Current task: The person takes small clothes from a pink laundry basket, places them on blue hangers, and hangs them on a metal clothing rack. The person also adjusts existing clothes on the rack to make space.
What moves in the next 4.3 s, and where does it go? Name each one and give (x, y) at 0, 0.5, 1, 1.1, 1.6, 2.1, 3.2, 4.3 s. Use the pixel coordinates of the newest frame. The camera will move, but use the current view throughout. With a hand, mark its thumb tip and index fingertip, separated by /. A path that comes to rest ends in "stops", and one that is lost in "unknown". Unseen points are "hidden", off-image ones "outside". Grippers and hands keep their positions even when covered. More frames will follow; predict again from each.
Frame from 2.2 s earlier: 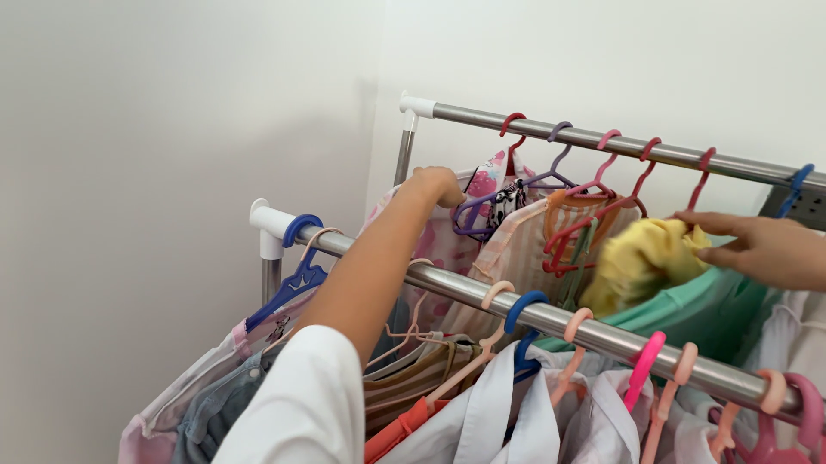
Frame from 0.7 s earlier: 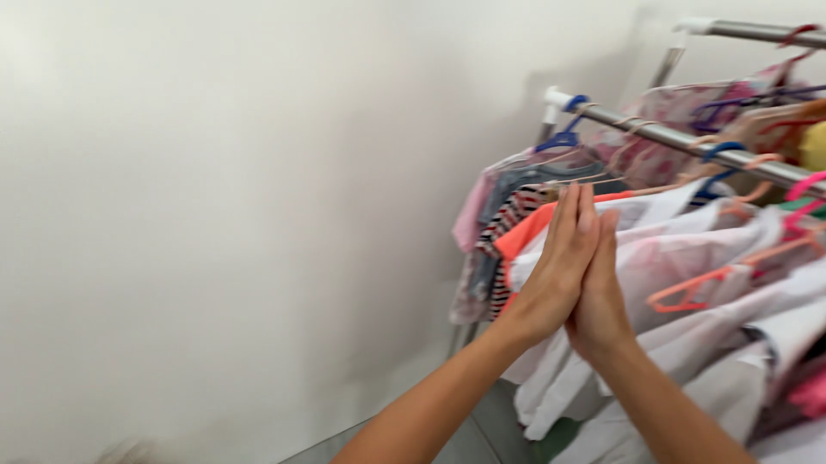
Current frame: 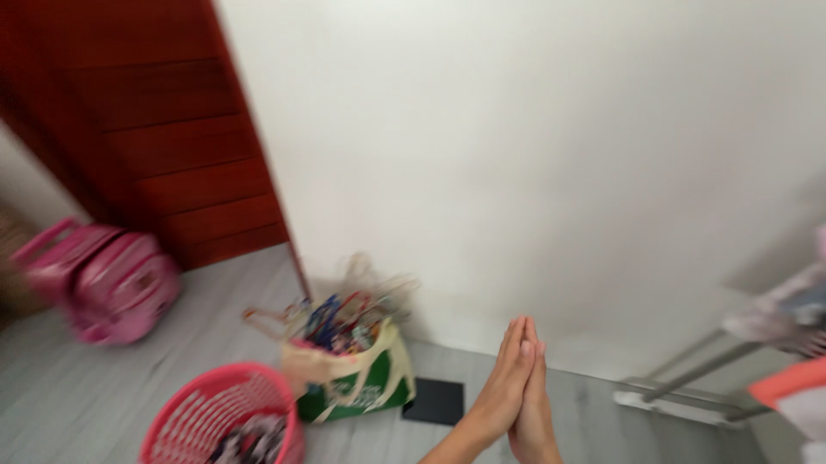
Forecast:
left hand: (523, 342)/(520, 319) (321, 349)/(332, 323) (183, 416)/(201, 396) (165, 417)/(188, 395) (135, 397)/(166, 382) (150, 395)/(177, 383) (237, 369)/(249, 362) (238, 373)/(250, 370)
right hand: (543, 349)/(524, 323) (347, 342)/(341, 323) (222, 398)/(217, 390) (210, 401)/(208, 394) (189, 388)/(193, 380) (185, 389)/(185, 388) (253, 366)/(254, 364) (256, 372)/(257, 370)

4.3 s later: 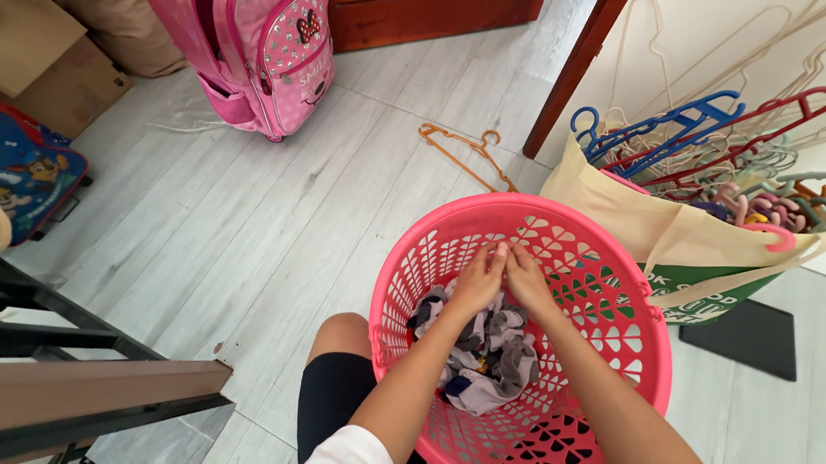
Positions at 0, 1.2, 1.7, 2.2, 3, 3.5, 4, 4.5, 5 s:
cream and green tote bag of hangers: (684, 245) (684, 245) (658, 251) (667, 241) (657, 256) (666, 261) (670, 237) stops
mint green plastic hanger: (800, 191) (800, 191) (800, 191) (800, 191) (800, 191) (800, 191) (800, 191) (764, 204) (811, 204)
left hand: (503, 248)/(497, 243) (511, 289)/(503, 276) (511, 289)/(500, 274) (508, 285)/(496, 270) (508, 279)/(498, 265) (511, 280)/(501, 266) (517, 277)/(508, 266) (522, 275)/(513, 262) (527, 268)/(516, 255)
right hand: (507, 249)/(497, 245) (633, 176)/(644, 165) (606, 284)/(606, 274) (624, 235)/(624, 239) (591, 300)/(596, 280) (592, 312)/(603, 290) (719, 233)/(720, 227) (764, 198)/(787, 201) outside

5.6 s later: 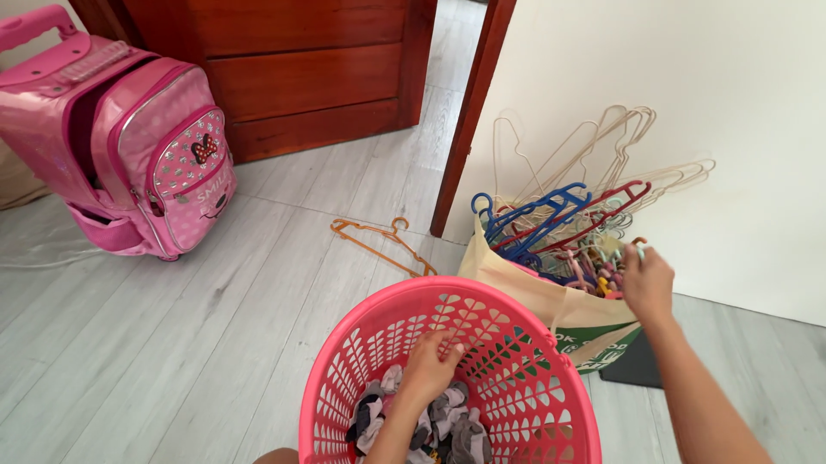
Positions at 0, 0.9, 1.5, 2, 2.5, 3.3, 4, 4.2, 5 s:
mint green plastic hanger: (619, 262) (627, 245) (621, 214) (615, 226) stops
blue plastic hanger: (539, 217) (539, 217) (539, 217) (539, 217) (512, 196) (638, 143) (486, 235) (454, 218) (458, 262)
white and grey sock: hidden hidden hidden hidden hidden hidden (471, 418) (471, 418) (452, 421)
left hand: (459, 345)/(449, 333) (465, 341)/(456, 329) (465, 337)/(456, 327) (473, 337)/(463, 325) (468, 328)/(457, 316) (461, 286)/(450, 265) (406, 289)/(398, 315) (394, 283)/(391, 308) (409, 299)/(398, 326)
right hand: (628, 244)/(632, 260) (642, 194)/(644, 215) (619, 162)/(628, 184) (542, 187)/(573, 153) (527, 193)/(566, 164) (752, 99)/(723, 131) (560, 209)/(538, 220) (459, 330)/(461, 337) (431, 417)/(430, 408)

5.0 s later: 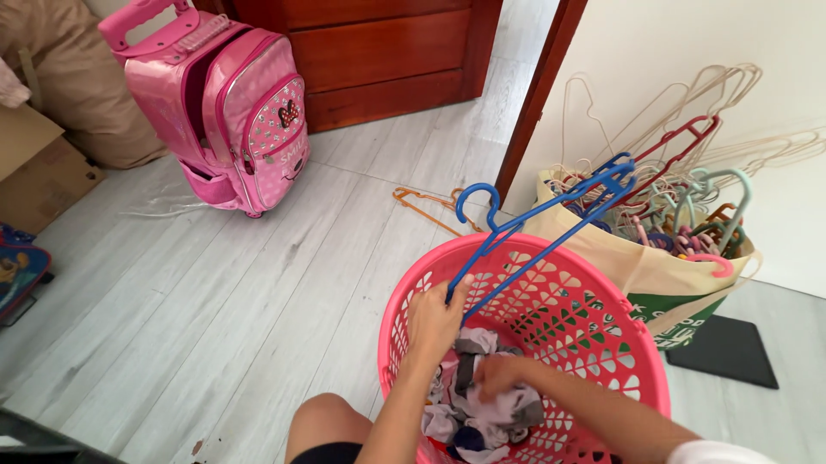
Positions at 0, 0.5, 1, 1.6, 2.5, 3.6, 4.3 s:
blue plastic hanger: (532, 238) (521, 227) (498, 235) (464, 219) (528, 242) (487, 216) (489, 224)
white and grey sock: (506, 406) (509, 316) (490, 314) (490, 319) (474, 345) (464, 314) (466, 319)
white sock with dark grey sole: hidden hidden hidden hidden hidden (481, 369) (505, 334)
left hand: (468, 277)/(455, 305) (466, 275)/(455, 300) (460, 276)/(463, 292) (441, 264)/(437, 263) (467, 277)/(464, 279) (451, 265)/(450, 271) (450, 267)/(448, 274)
right hand: (483, 400)/(482, 390) (522, 288)/(508, 272) (513, 280)/(494, 277) (507, 277)/(491, 272) (469, 319)/(470, 285) (475, 393)/(476, 382) (523, 315)/(509, 297)

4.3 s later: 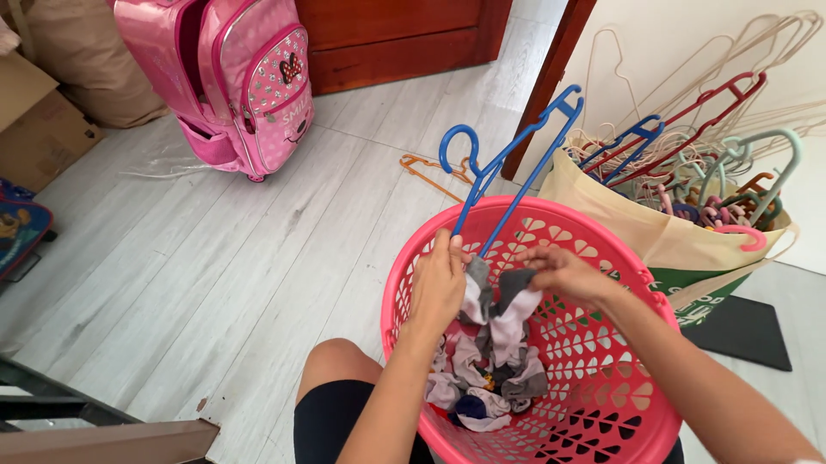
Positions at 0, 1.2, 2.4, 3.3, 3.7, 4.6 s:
blue plastic hanger: (503, 191) (507, 198) (476, 187) (513, 203) stops
white and grey sock: (475, 291) (472, 295) (456, 300) (475, 311) stops
white sock with dark grey sole: (512, 309) (611, 250) (561, 227) (512, 248) (499, 257) (517, 262)
left hand: (458, 237)/(456, 245) (464, 238)/(457, 246) (466, 242)/(464, 258) (458, 235)/(463, 264) (456, 235)/(459, 265) (446, 232)/(453, 263)
right hand: (532, 291)/(519, 272) (596, 228)/(576, 217) (619, 195)/(612, 188) (503, 207)/(505, 195) (495, 255)/(494, 239) (526, 231)/(526, 241)

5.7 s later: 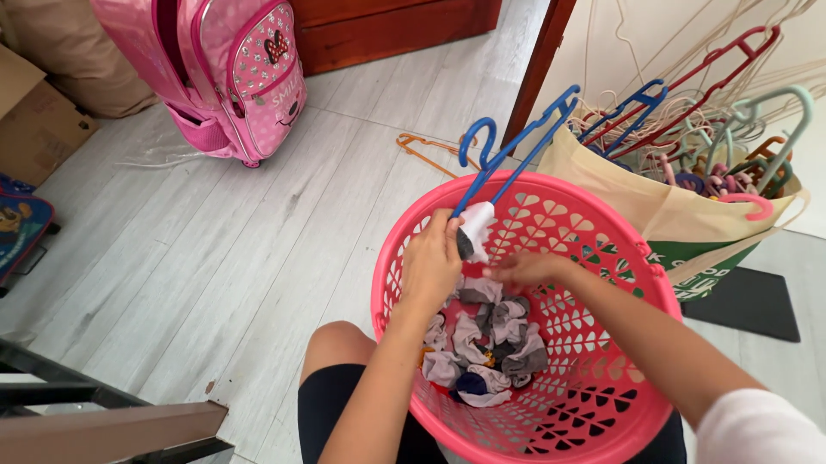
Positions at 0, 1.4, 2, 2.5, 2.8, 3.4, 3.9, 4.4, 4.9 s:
blue plastic hanger: (497, 183) (506, 195) (480, 199) (490, 198) (488, 204) (493, 210) (481, 210) (488, 211) (461, 256)
white and grey sock: hidden (460, 306) (447, 312) (454, 315) (453, 322) (454, 325) (452, 326) (449, 311) (441, 301)
white sock with dark grey sole: (474, 232) (493, 230) (481, 233) (488, 240) (486, 246) (488, 248) (486, 249) (484, 252) (456, 285)
pale lilac sock with white cuff: (480, 290) (522, 270) (480, 279) (489, 276) (486, 288) (488, 284) (484, 283) (517, 265) (505, 266)
left hand: (454, 219)/(456, 219) (491, 243)/(484, 254) (469, 265)/(456, 260) (471, 264)/(476, 259) (479, 278)/(469, 276) (471, 268)/(472, 260) (471, 275)/(459, 271) (479, 270)/(466, 255) (448, 277)/(432, 285)
right hand: (491, 275)/(499, 277) (525, 235)/(522, 227) (496, 260)/(491, 257) (491, 271)/(497, 248) (494, 269)/(501, 264) (485, 278)/(484, 267) (487, 272)/(481, 267) (533, 237)/(521, 238) (525, 238)/(514, 241)

